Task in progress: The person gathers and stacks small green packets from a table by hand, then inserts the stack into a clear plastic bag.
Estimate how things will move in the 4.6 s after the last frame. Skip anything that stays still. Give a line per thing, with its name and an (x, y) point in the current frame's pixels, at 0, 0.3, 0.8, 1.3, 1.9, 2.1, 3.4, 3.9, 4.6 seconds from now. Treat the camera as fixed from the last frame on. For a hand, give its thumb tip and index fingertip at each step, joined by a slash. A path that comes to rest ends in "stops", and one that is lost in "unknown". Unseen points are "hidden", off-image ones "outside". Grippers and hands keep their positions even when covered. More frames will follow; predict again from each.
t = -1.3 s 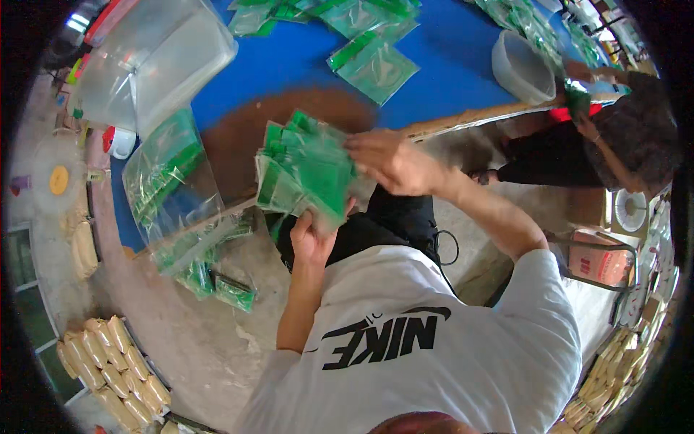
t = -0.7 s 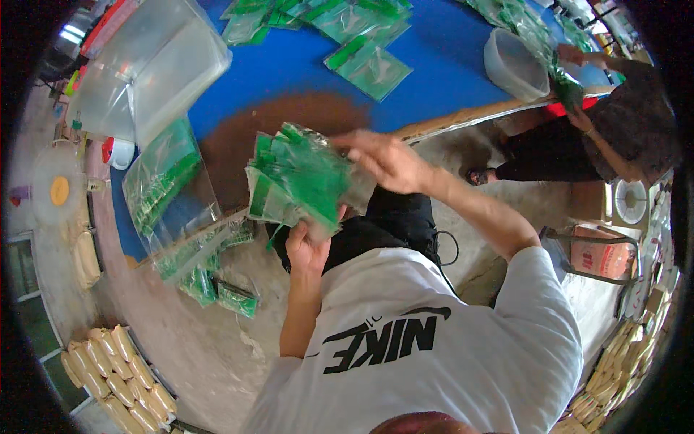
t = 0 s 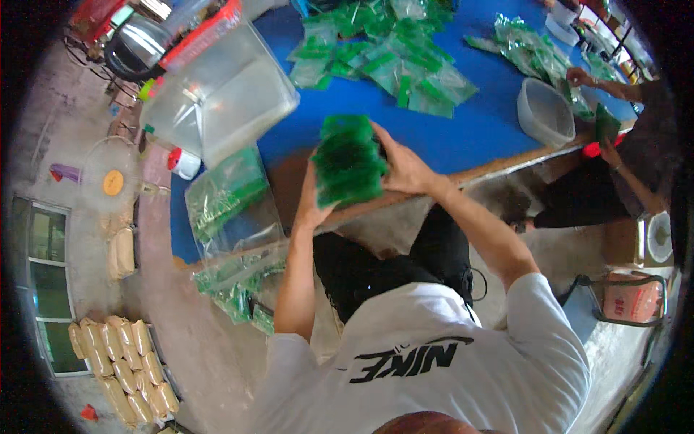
stack of small green packets: (349, 162) (343, 163) (344, 146) (344, 156) (328, 205) (341, 240) (381, 134) (337, 207) (276, 194)
large clear plastic bag with green packets: (233, 206) (233, 206) (233, 206) (233, 206) (233, 206) (233, 206) (234, 206) (251, 204) (273, 209)
left hand: (341, 172)/(333, 144) (335, 162)/(299, 129) (361, 179)/(320, 139) (360, 187)/(317, 144) (336, 245)/(328, 192) (302, 230)/(334, 186) (230, 239)/(222, 234) (274, 186)/(268, 186) (317, 193)/(301, 177)
right hand: (363, 187)/(369, 114) (353, 179)/(356, 125) (361, 185)/(361, 132) (365, 188)/(359, 137) (358, 191)/(329, 251) (376, 216)/(350, 237) (390, 149)/(409, 113) (336, 196)/(330, 191) (283, 169)/(277, 172)

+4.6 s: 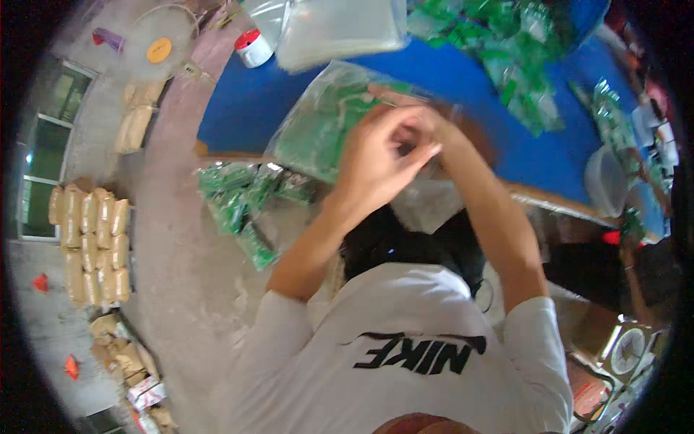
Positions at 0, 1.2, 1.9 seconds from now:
stack of small green packets: (358, 117) (420, 125) (420, 133)
large clear plastic bag with green packets: (347, 130) (436, 123) (436, 138)
left hand: (422, 137)/(413, 112) (371, 120)/(369, 88) (377, 134)/(377, 89)
right hand: (382, 97)/(367, 98) (432, 145)/(444, 110) (468, 91)/(464, 96)

